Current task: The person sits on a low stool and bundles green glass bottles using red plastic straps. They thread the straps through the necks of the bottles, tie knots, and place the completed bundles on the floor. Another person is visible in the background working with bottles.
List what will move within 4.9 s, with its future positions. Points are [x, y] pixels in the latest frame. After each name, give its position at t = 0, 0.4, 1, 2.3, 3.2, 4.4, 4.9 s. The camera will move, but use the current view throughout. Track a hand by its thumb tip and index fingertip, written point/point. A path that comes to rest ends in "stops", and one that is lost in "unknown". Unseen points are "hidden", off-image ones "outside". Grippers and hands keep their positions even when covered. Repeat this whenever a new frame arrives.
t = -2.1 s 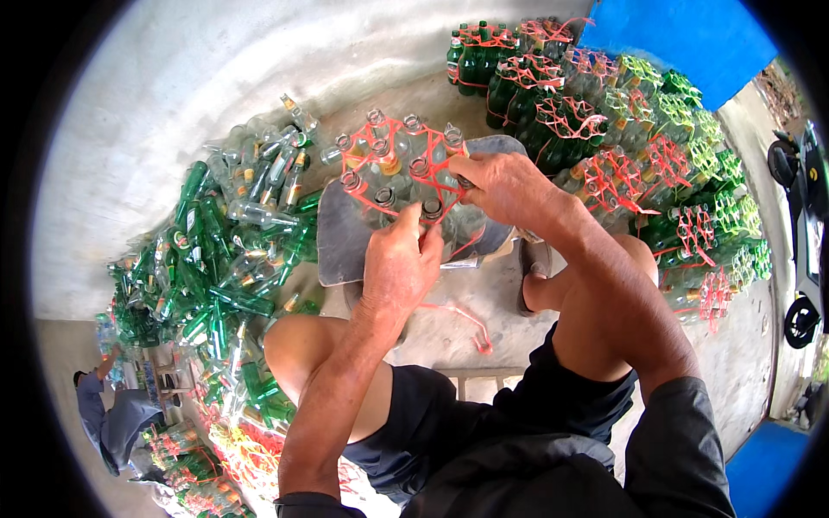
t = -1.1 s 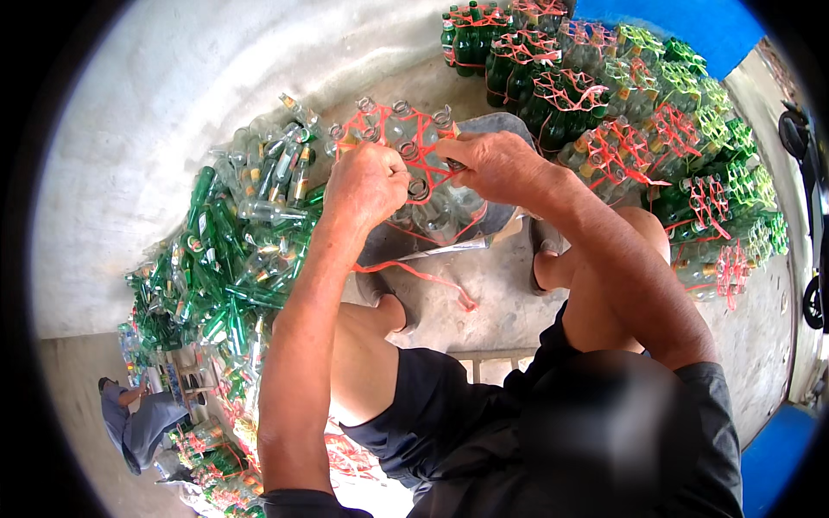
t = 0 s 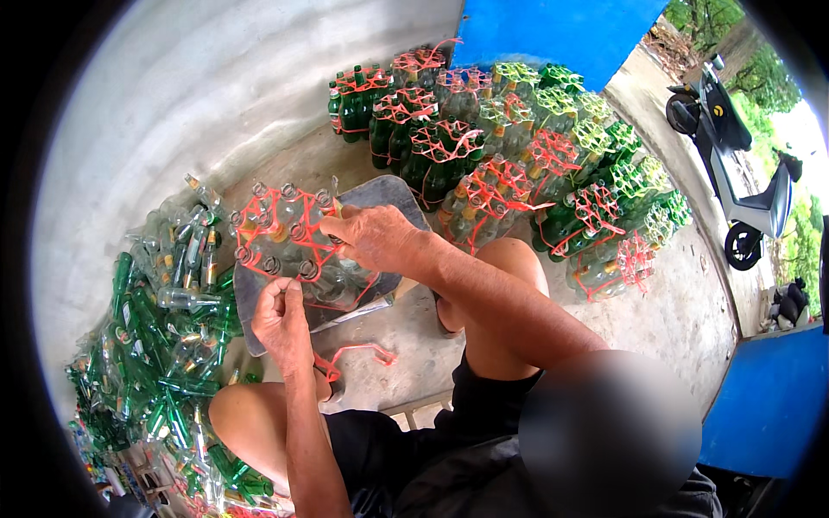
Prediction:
bundle of clear glass bottles tied with red strap: [301, 243] [294, 246] [287, 249] [287, 250] [291, 246] [282, 252] [289, 242]
left hand: [294, 283]/[295, 283] [300, 283]/[302, 280] [312, 272]/[317, 274] [319, 262]/[325, 276] [313, 265]/[322, 271] [307, 278]/[313, 280] [294, 282]/[297, 283]
right hand: [346, 256]/[334, 231] [358, 233]/[328, 221] [320, 244]/[301, 256] [328, 244]/[319, 247] [323, 200]/[322, 197] [310, 255]/[306, 243] [318, 280]/[308, 263]

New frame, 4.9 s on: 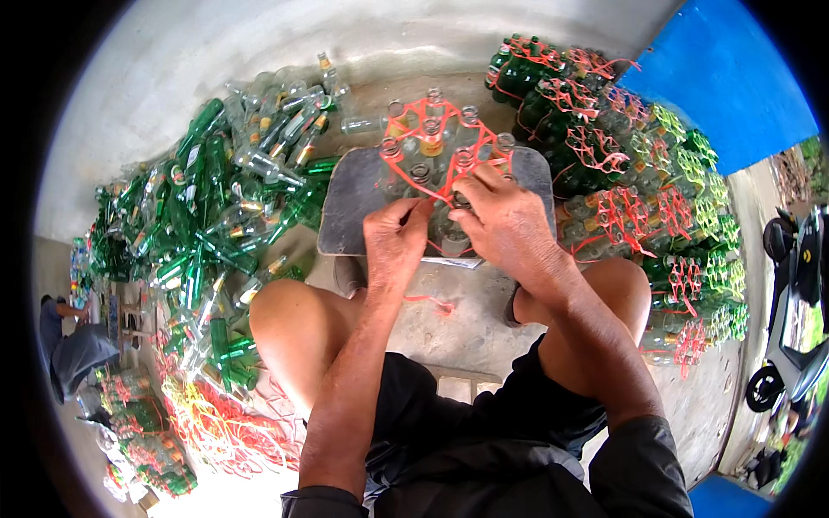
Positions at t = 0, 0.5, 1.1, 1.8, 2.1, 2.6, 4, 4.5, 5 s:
left hand: [425, 203]/[425, 205] [399, 193]/[388, 208] [404, 176]/[398, 184] [420, 162]/[414, 160] [411, 160]/[406, 159] [402, 164]/[398, 167] [388, 166]/[389, 168] [394, 166]/[395, 169] [395, 169]/[394, 172]
right hand: [461, 214]/[461, 192] [450, 218]/[451, 196] [450, 225]/[446, 199] [458, 220]/[465, 202] [459, 220]/[466, 204] [463, 217]/[465, 198] outside outside [560, 478]/[555, 481]

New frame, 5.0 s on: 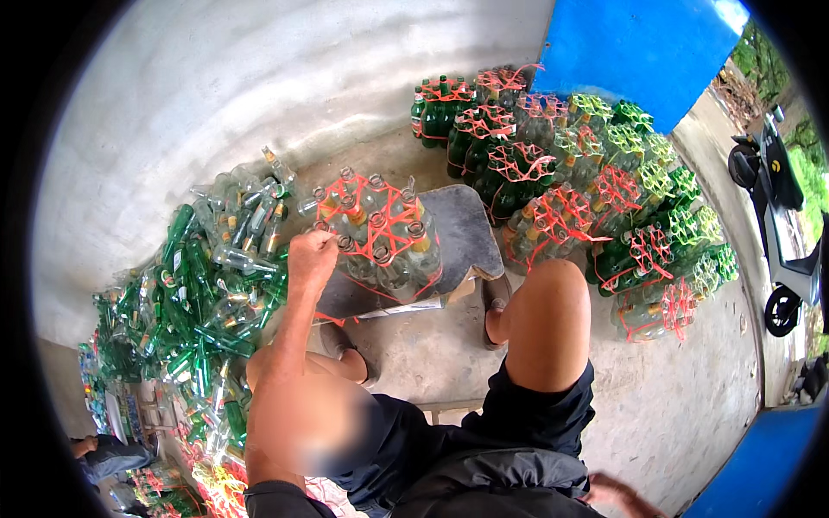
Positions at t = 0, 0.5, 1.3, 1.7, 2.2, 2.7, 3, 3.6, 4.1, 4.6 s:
bundle of clear glass bottles tied with red strap: [381, 233] [377, 233] [377, 232] [380, 232] [378, 232] [380, 233] [378, 233] [377, 234] [377, 231] [356, 237]
left hand: [336, 241]/[337, 243] [331, 240]/[334, 240] [327, 234]/[329, 234] [327, 234]/[328, 233] [327, 236]/[330, 235] [329, 238]/[331, 238] [328, 239]/[330, 239] [334, 239]/[339, 236] [339, 243]/[339, 243] [339, 252]/[343, 259]
right hand: [582, 477]/[579, 481] [570, 492]/[566, 491] outside/[561, 506] [569, 517]/[567, 515] [576, 505]/[573, 501] [582, 492]/[578, 486] [582, 493]/[575, 489] [620, 430]/[618, 427] [524, 289]/[518, 283] [353, 236]/[345, 235]

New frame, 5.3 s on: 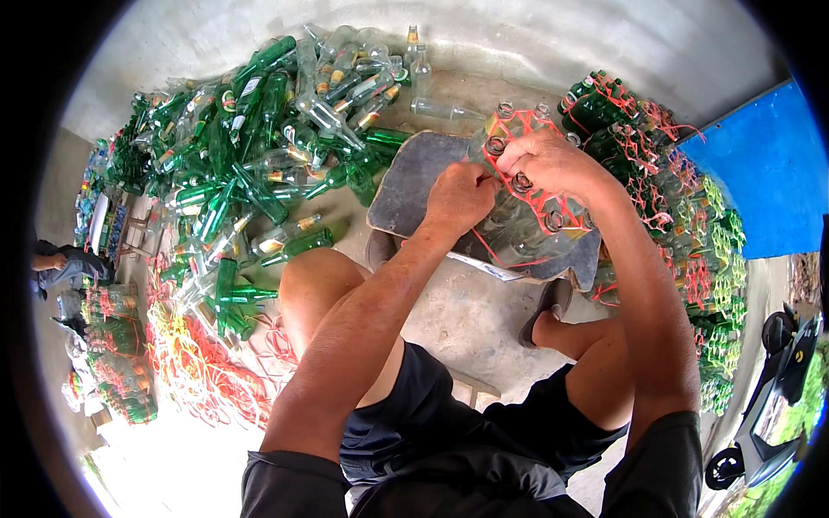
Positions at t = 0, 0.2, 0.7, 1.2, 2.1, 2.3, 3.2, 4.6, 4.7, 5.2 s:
left hand: [494, 183]/[487, 185] [495, 180]/[484, 188] [496, 178]/[485, 186] [500, 178]/[491, 185] [502, 176]/[496, 182] [501, 176]/[495, 182] [489, 176]/[492, 179] [475, 170]/[480, 146] [478, 171]/[483, 148] [500, 190]/[497, 166]
right hand: [531, 169]/[506, 170] [536, 174]/[503, 175] [535, 176]/[512, 177] [548, 172]/[548, 169] [560, 131]/[560, 131] [548, 126]/[549, 126] [555, 141]/[541, 137] [580, 228]/[588, 206] [585, 225]/[592, 203] [611, 194]/[603, 172]

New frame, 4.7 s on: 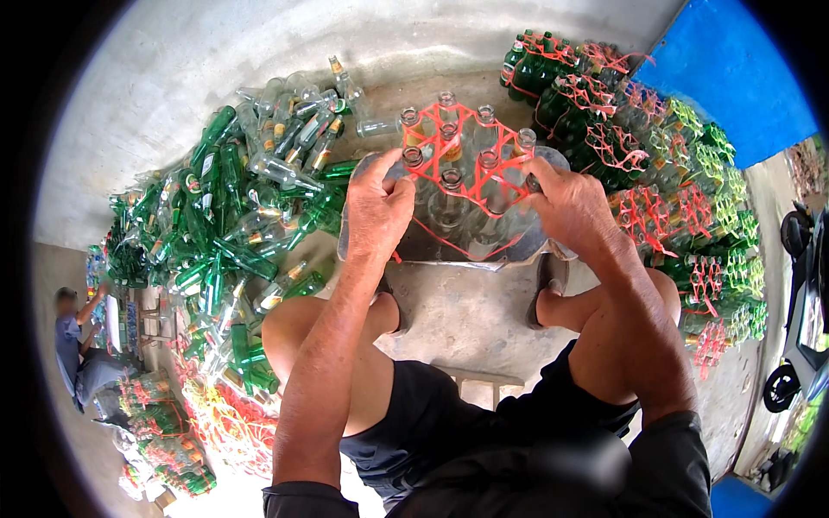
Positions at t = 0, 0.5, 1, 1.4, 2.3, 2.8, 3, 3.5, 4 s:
bundle of clear glass bottles tied with red strap: [465, 171] [469, 163] [468, 165] [471, 165] [471, 165] stops
left hand: [406, 182]/[406, 157] [430, 193]/[423, 170] [428, 192]/[424, 169] [432, 196]/[429, 176] [438, 214]/[445, 222] [455, 228]/[461, 239] [454, 237]/[455, 251] [438, 196]/[452, 181] [450, 198]/[463, 185]
right hand: [535, 196]/[533, 170] [556, 153]/[538, 133] [551, 155]/[537, 133] [546, 146]/[535, 128] [490, 199]/[497, 203] [448, 198]/[453, 211] [452, 200]/[458, 212] [461, 207]/[464, 210] [465, 202]/[468, 207]

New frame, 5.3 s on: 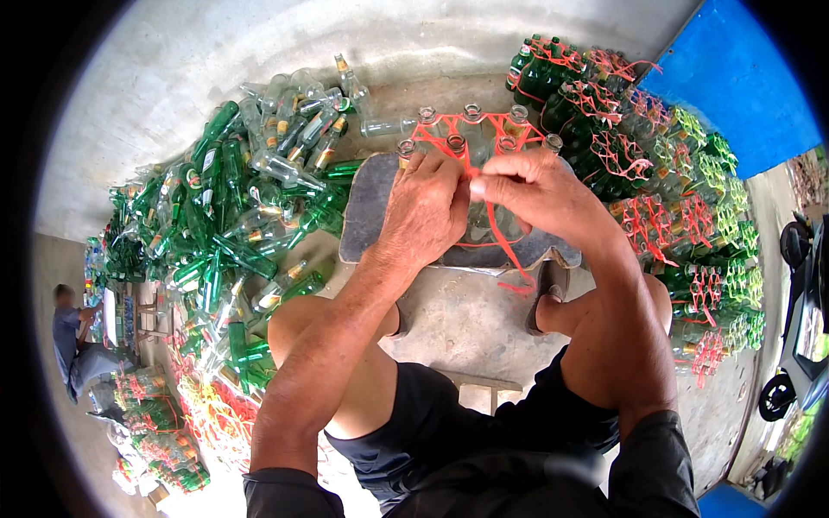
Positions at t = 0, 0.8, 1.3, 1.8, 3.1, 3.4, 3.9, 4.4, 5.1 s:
right hand: [478, 185]/[491, 202] [490, 155]/[490, 153] [478, 172]/[482, 155] [479, 168]/[478, 159] [480, 172]/[480, 167] [472, 174]/[476, 171] [471, 174]/[472, 169] [483, 178]/[478, 165] [494, 230]/[492, 226]

